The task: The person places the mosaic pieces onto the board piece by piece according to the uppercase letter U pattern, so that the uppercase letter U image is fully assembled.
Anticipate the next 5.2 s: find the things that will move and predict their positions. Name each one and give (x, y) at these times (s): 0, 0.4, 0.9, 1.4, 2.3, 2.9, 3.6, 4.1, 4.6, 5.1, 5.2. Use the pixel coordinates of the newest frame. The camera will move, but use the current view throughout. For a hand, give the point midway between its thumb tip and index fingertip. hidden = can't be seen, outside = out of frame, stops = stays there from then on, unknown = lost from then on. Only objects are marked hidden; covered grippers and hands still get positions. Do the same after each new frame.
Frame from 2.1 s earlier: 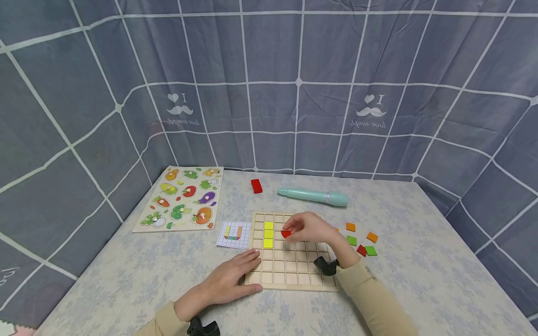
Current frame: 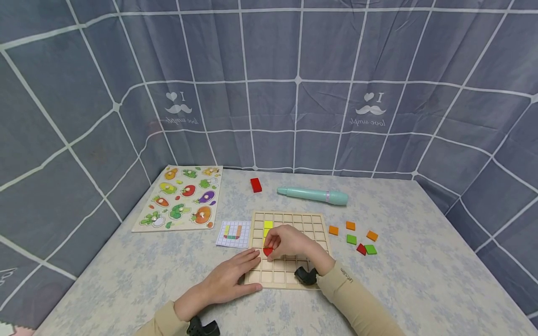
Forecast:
right hand: (264, 255) (266, 254) (286, 248) (316, 240) (339, 235) (343, 236) (343, 238) (343, 238) (343, 238) (339, 237) (338, 236)

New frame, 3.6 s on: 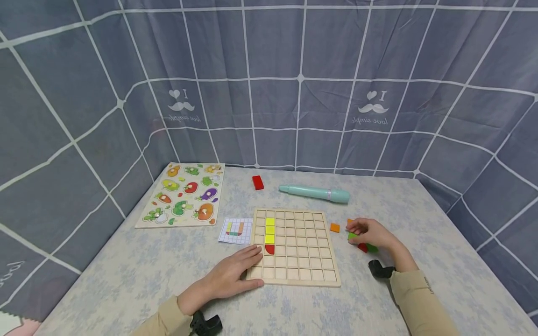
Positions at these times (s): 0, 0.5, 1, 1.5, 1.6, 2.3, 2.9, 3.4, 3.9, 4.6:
green square mosaic piece: (352, 236) (352, 236) (351, 236) (346, 234) (345, 232) (323, 228) (296, 231) (284, 241) (280, 246) (280, 248)
right hand: (345, 236) (345, 236) (344, 236) (341, 235) (339, 234) (316, 230) (289, 234) (277, 244) (273, 250) (272, 251)

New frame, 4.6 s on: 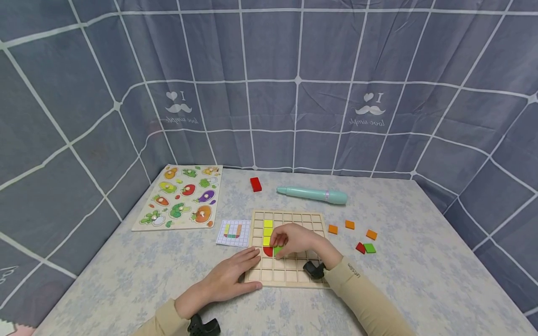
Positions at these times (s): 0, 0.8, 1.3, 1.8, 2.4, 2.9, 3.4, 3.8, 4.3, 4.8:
right hand: (271, 253) (300, 238) (337, 232) (358, 235) (366, 241) (369, 246) (369, 248) (368, 247) stops

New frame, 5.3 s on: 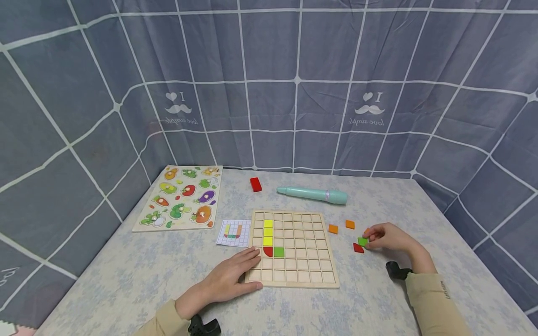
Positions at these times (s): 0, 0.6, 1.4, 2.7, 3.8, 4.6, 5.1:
green square mosaic piece: (363, 242) (361, 241) (356, 236) (293, 246) (290, 252) stops
right hand: (362, 243) (361, 243) (354, 239) (293, 249) (289, 254) (314, 246) (338, 240)

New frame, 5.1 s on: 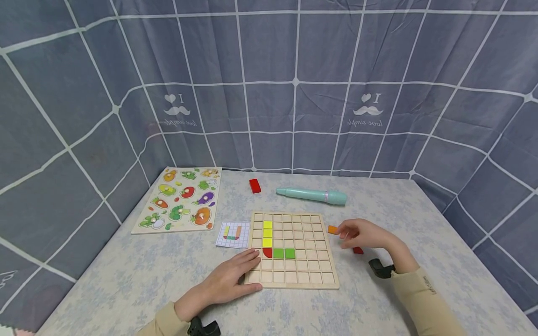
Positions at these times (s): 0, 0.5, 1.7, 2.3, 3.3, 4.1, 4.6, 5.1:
red quarter-circle mosaic piece: (357, 250) (357, 250) (357, 246) (354, 246) (315, 242) (300, 250) stops
right hand: (337, 241) (347, 245) (351, 251) (350, 250) (315, 243) (301, 249) stops

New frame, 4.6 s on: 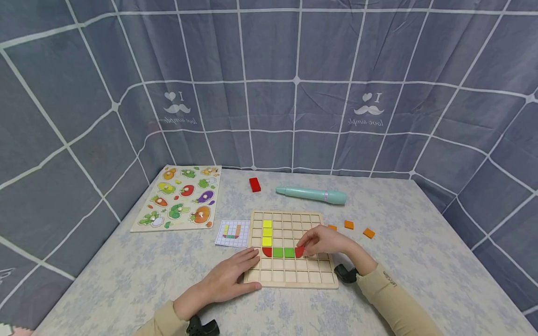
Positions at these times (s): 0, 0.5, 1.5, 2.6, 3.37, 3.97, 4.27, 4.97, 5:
orange square mosaic piece: (332, 228) (332, 228) hidden (332, 228) (333, 229) (332, 230) (329, 227) (316, 223) (316, 223)
right hand: (299, 252) (299, 252) (314, 235) (330, 225) (328, 231) (328, 231) (327, 228) (313, 225) (312, 225)

